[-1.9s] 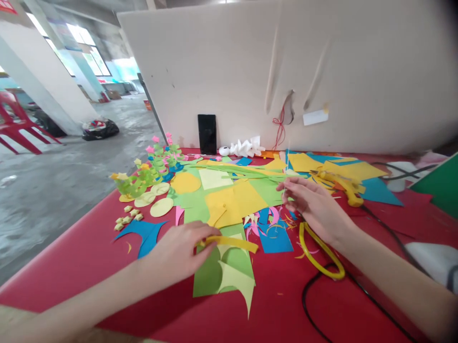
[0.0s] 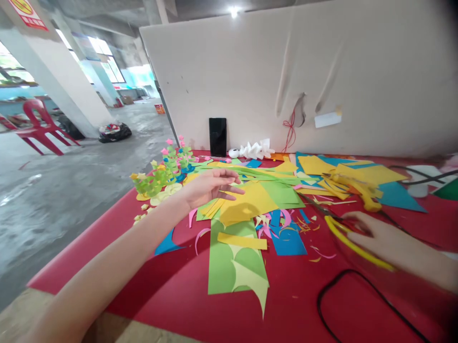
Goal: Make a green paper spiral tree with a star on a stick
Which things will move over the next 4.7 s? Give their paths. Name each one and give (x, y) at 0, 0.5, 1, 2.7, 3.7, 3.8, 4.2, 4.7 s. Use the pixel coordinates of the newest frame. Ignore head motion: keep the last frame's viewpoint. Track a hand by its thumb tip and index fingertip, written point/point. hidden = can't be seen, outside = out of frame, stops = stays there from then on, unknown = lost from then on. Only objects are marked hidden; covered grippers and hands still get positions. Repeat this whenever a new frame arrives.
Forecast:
yellow paper strip: (242, 242) (242, 242) (242, 242) (242, 242) (242, 242) (242, 242) (259, 239) (251, 208)
thin wooden stick: (247, 181) (253, 174) (265, 210) (278, 209) (292, 222) (290, 225) (270, 333) hidden
scissors with yellow and red handles: (342, 229) hidden hidden (330, 222) stops
pale green scalloped paper scrap: (249, 277) (249, 277) (249, 277) (249, 277) (249, 277) (249, 277) (251, 278) (253, 250)
left hand: (235, 182)/(239, 178) (245, 187)/(248, 183) (265, 202)/(253, 197) (274, 212)/(277, 204) (276, 255)/(267, 240) (268, 247)/(264, 242) (263, 243)/(264, 240) (258, 208)/(258, 213)

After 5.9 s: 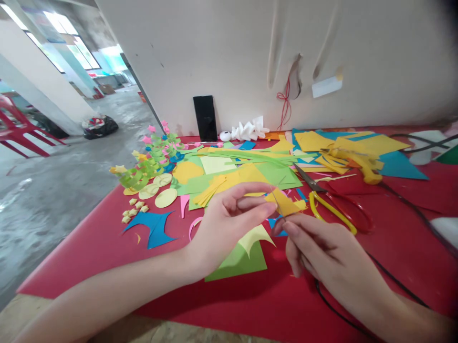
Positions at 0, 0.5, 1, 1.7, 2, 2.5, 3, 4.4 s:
yellow paper strip: (288, 204) (294, 216) (285, 213) (300, 232) (309, 250) (302, 239) (313, 255) (316, 260)
thin wooden stick: (281, 217) (278, 213) (265, 193) (280, 216) (284, 218) (283, 228) (282, 238) (289, 258)
left hand: (274, 205)/(274, 191) (280, 218)/(280, 210) (267, 198)/(267, 191) (284, 222)/(294, 213) (285, 219)/(291, 212) (286, 225)/(282, 230) (285, 221)/(287, 222) (282, 235)/(290, 235)
right hand: (282, 221)/(290, 257) (274, 226)/(277, 272) (305, 243)/(312, 252) (279, 235)/(287, 257) (286, 234)/(318, 270) (286, 234)/(290, 255) (280, 230)/(300, 259) (282, 248)/(287, 286)

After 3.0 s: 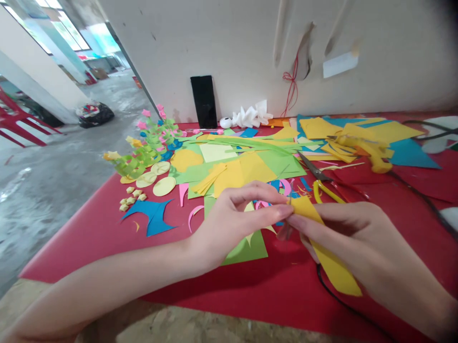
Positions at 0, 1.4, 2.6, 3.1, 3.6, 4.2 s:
yellow paper strip: (323, 246) (329, 252) (309, 231) (314, 234) (321, 232) (329, 244)
thin wooden stick: (287, 227) (295, 248) (292, 243) (293, 244) (293, 236) (301, 241)
left hand: (292, 209)/(294, 210) (289, 224)/(298, 224) (288, 225)/(289, 227) (286, 224)/(291, 224) (289, 215)/(295, 221) (298, 222)/(304, 226)
right hand: (285, 219)/(305, 248) (288, 237)/(292, 277) (296, 230)/(305, 257) unknown

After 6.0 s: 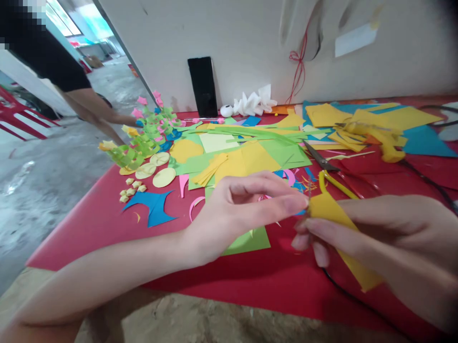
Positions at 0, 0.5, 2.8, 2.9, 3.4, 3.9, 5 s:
yellow paper strip: (342, 236) (341, 237) (300, 190) (302, 193) (309, 206) (314, 216) (312, 211)
thin wooden stick: (309, 219) (306, 222) (276, 179) (280, 188) (286, 211) hidden hidden
left hand: (309, 209)/(317, 211) (311, 214)/(318, 215) (282, 182)/(288, 176) (286, 188)/(290, 184) (297, 202)/(293, 203) (301, 215)/(289, 217) (309, 224)/(305, 218)

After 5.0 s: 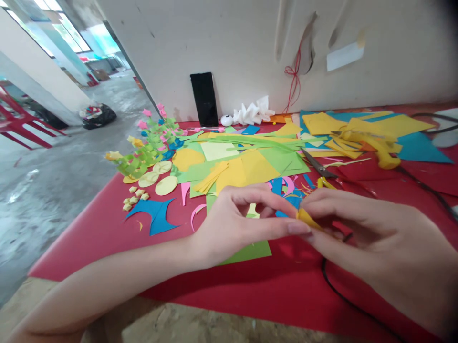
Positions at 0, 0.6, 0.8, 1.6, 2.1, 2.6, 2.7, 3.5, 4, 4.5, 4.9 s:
yellow paper strip: (308, 219) (308, 217) (305, 218) (292, 216) (312, 238) (318, 249) (303, 230) (297, 236) (310, 241) (297, 252) (306, 242)
thin wooden stick: hidden (303, 205) (302, 205) (301, 205) (300, 206) (293, 204) (289, 198) (289, 208) (300, 205) (292, 207) (295, 219)
left hand: (306, 232)/(301, 226) (304, 225)/(316, 232) (302, 222)/(308, 228) (307, 234)/(287, 226) (298, 216)/(308, 213) (294, 208)/(300, 213) (291, 205)/(295, 208) (298, 218)/(291, 219) (296, 218)/(307, 214) (293, 212)/(299, 209) (298, 215)/(299, 217)
right hand: (297, 226)/(300, 232) (296, 229)/(300, 232) (293, 227)/(298, 230) (300, 226)/(292, 238) (294, 221)/(294, 231) (293, 223)/(297, 237) (295, 221)/(292, 232) (295, 223)/(292, 241) (302, 221)/(312, 241) (293, 213)/(286, 226) (311, 208)/(307, 201)

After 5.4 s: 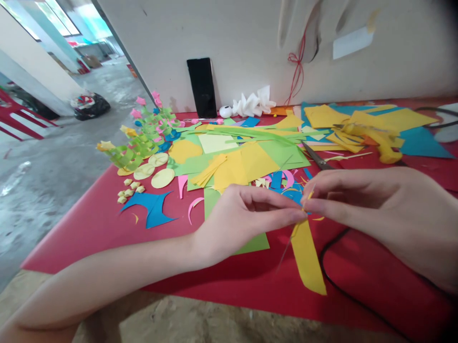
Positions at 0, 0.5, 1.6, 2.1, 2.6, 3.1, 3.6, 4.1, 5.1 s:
yellow paper strip: (306, 250) (315, 265) (298, 264) (296, 257) (299, 250) (306, 250) (296, 252) (298, 236) (305, 244)
thin wooden stick: (293, 233) (299, 234) (291, 238) (292, 229) (293, 229) (302, 218) (295, 224) (294, 215) (300, 217)
left hand: (307, 215)/(308, 215) (309, 221)/(321, 222) (312, 228)/(310, 228) (309, 227)/(297, 223) (310, 225)/(303, 216) (309, 220)/(328, 235) (308, 225)/(315, 228) (307, 217)/(308, 220) (310, 227)/(320, 227)
right hand: (303, 205)/(303, 208) (306, 202)/(305, 204) (304, 208)/(306, 208) (296, 216)/(301, 220) (302, 205)/(304, 210) (311, 198)/(311, 198) (305, 202)/(304, 200) (302, 202)/(303, 203) (303, 205)/(305, 204)

